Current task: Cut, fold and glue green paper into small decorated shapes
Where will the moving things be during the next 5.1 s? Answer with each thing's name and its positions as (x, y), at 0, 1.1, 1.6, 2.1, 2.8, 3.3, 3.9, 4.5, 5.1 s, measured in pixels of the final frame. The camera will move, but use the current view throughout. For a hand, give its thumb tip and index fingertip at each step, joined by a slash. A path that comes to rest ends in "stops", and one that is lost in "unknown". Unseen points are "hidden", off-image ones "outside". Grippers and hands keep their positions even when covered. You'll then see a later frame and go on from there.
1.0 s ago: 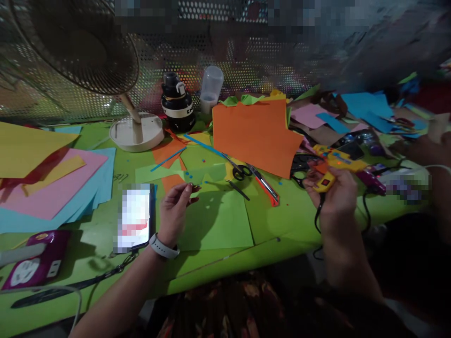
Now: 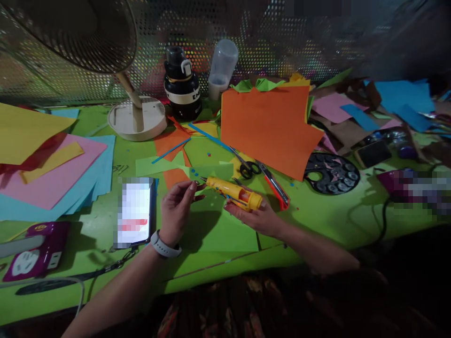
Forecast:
yellow hot glue gun: (236, 192) (234, 195) (235, 195) (234, 194) (233, 195) (286, 189) (313, 190) stops
green paper shape with blue dots: (197, 176) (196, 179) (197, 178) (197, 178) (197, 177) (187, 169) (164, 166) (161, 168) (166, 169)
metal tweezers: (246, 190) (246, 190) (246, 190) (246, 190) (246, 190) (246, 190) (246, 190) (245, 171) (229, 178)
left hand: (196, 186)/(196, 185) (196, 188)/(197, 186) (196, 189)/(196, 186) (196, 189)/(197, 186) (196, 189)/(196, 185) (188, 182)/(185, 179) (175, 178)/(172, 176) (176, 177)/(175, 176) (179, 179)/(178, 177)
right hand: (225, 210)/(223, 202) (225, 211)/(223, 205) (226, 212)/(223, 203) (226, 211)/(224, 205) (226, 212)/(223, 203) (287, 202)/(290, 190) (267, 195)/(268, 188) (248, 179)/(245, 172) (220, 183)/(217, 183)

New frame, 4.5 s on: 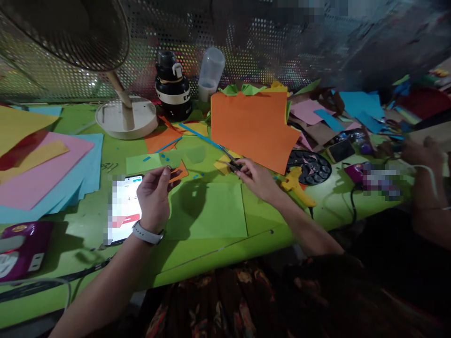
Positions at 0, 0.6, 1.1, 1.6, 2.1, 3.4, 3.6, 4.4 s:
green paper shape with blue dots: (155, 161) (160, 163) (164, 162) (164, 163) (164, 163) (192, 174) stops
metal tweezers: (234, 165) (220, 172) (218, 168) (217, 168) (216, 169) (223, 170) (222, 171) (221, 174)
left hand: (170, 170)/(168, 170) (173, 172)/(171, 170) (174, 173)/(172, 171) (175, 173)/(173, 172) (175, 173)/(173, 172) (194, 183)/(193, 183) stops
right hand: (237, 172)/(234, 167) (211, 177)/(208, 178) (213, 171)/(210, 170) (212, 172)/(209, 169) (209, 171)/(209, 169) (215, 172)/(212, 167) (213, 174)/(211, 169) (212, 177)/(208, 171)

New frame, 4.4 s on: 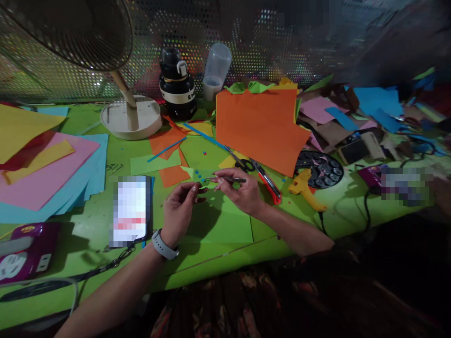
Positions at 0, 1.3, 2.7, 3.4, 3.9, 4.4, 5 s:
yellow hot glue gun: (303, 185) (303, 185) (303, 185) (303, 185) (302, 184) (343, 185) (228, 183)
green paper shape with blue dots: (197, 177) (199, 184) (190, 184) (172, 184) (183, 185) (183, 183) (179, 183)
metal tweezers: (227, 178) (228, 181) (231, 178) (240, 186) (243, 195) (243, 195) hidden
left hand: (199, 187)/(199, 186) (205, 192)/(201, 192) (182, 181)/(185, 190) (187, 181)/(184, 181) (196, 186)/(196, 185) (196, 186)/(197, 184) (193, 186)/(193, 183)
right hand: (218, 181)/(213, 175) (214, 182)/(211, 170) (218, 180)/(215, 170) (234, 200)/(232, 194) (305, 198)/(309, 182) (320, 192)/(311, 186) (219, 198)/(216, 191)

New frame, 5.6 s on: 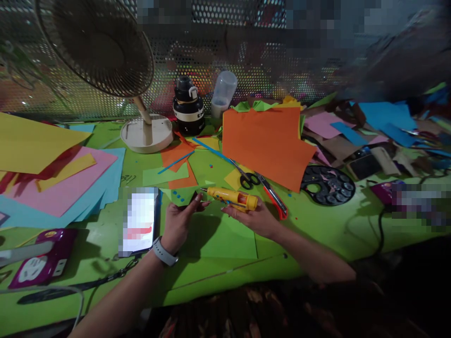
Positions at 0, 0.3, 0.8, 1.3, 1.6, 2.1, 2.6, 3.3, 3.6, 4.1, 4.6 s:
yellow hot glue gun: (233, 197) (232, 198) (233, 198) (233, 198) (233, 198) (233, 199) (232, 198) (249, 200) (297, 208) (313, 203) (313, 205)
green paper shape with blue dots: (189, 195) (188, 196) (189, 196) (189, 195) (189, 195) (190, 196) (190, 196) (188, 195) (181, 189) (175, 186) (171, 186)
left hand: (201, 199)/(201, 196) (202, 199)/(201, 196) (202, 200)/(202, 196) (202, 199)/(201, 196) (202, 200)/(201, 196) (202, 200)/(201, 195) (203, 200)/(201, 196) (199, 197)/(198, 195) (194, 192)/(191, 190) (190, 189)/(186, 187) (186, 189)/(185, 188)
right hand: (224, 212)/(222, 204) (224, 212)/(221, 203) (224, 213)/(221, 202) (225, 212)/(221, 203) (225, 211)/(221, 202) (225, 212)/(222, 206) (226, 212)/(223, 206) (243, 210)/(251, 208) (295, 213)/(299, 203) (316, 215)/(323, 202) (250, 210)/(253, 209)

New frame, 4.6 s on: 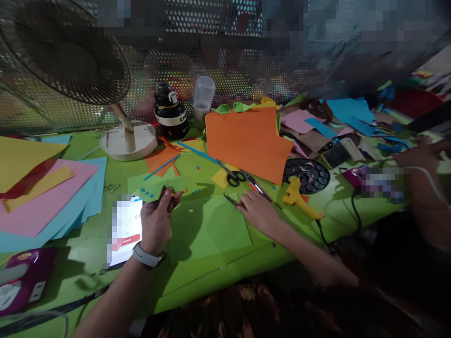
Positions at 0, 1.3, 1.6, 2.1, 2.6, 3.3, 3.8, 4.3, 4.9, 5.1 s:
green paper shape with blue dots: (156, 191) (159, 190) (159, 190) (159, 190) (159, 190) (160, 192) (161, 191) (161, 191) (165, 192) (171, 194)
metal tweezers: (233, 201) (201, 207) (202, 206) (201, 207) (203, 206) (216, 188) (214, 182) (211, 185) (211, 184) (218, 180)
left hand: (172, 192)/(171, 191) (172, 191)/(171, 190) (172, 191)/(170, 189) (173, 191)/(171, 190) (172, 191)/(172, 190) (173, 191)/(172, 190) (174, 192)/(172, 189) (174, 192)/(173, 190) (176, 192)/(175, 191) (182, 196)/(184, 198)
right hand: (238, 207)/(241, 206) (199, 212)/(207, 206) (205, 210)/(208, 209) (206, 211)/(208, 210) (210, 211)/(207, 210) (214, 190)/(211, 191) (207, 186)/(204, 185) (206, 188)/(203, 186) (206, 186)/(204, 187) (210, 185)/(205, 183)

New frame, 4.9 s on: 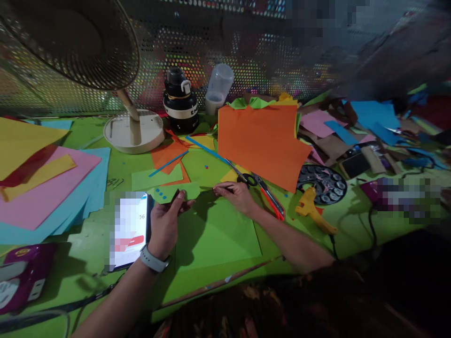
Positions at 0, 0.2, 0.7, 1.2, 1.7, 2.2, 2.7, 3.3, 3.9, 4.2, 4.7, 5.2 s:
yellow hot glue gun: (309, 206) (309, 206) (309, 206) (309, 206) (309, 206) (309, 206) (309, 206) (309, 206) (309, 206) (309, 206) (307, 202) (285, 203)
green paper shape with blue dots: (173, 193) (178, 195) (190, 201) (191, 201) (193, 201) (194, 201) (194, 201) (193, 206) (193, 203) (190, 201) (186, 199) (182, 200)
metal tweezers: (222, 188) (232, 186) (222, 198) (223, 198) (230, 188) (224, 195) (223, 197) (222, 197) (231, 185) (236, 194) stops
left hand: (185, 195)/(183, 192) (191, 199)/(192, 201) (204, 206)/(205, 206) (204, 208)/(205, 208) (204, 208)/(205, 208) (205, 209)/(207, 209) (206, 209)/(208, 213) (208, 210)/(207, 209) (209, 213)/(207, 208) (206, 211)/(204, 206) (204, 209)/(202, 204) (199, 206)/(198, 202)
right hand: (216, 190)/(213, 189) (222, 190)/(217, 188) (217, 201)/(211, 196) (220, 200)/(214, 196) (225, 194)/(217, 186) (216, 203)/(211, 193) (217, 205)/(211, 194) (217, 209)/(211, 198) (231, 195)/(221, 184) (249, 207)/(233, 195) (313, 218)/(315, 203) unknown

